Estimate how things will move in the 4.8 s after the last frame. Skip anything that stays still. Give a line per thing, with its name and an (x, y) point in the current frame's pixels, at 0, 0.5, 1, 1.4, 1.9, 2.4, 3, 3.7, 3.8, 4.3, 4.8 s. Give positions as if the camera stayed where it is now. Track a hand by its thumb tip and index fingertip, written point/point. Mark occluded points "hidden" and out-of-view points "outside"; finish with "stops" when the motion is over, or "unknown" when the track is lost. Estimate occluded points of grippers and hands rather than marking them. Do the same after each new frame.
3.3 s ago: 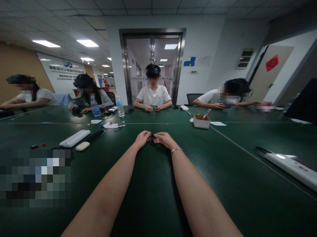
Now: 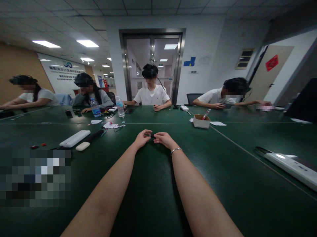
right hand: (162, 137)/(163, 136) (162, 137)/(163, 136) (162, 137)/(163, 136) (162, 137)/(163, 136) (162, 137)/(163, 136) (162, 137)/(163, 136) (162, 134)/(163, 134) (163, 137)/(165, 130) (163, 138)/(166, 129) (163, 134)/(165, 130) (163, 135)/(164, 131)

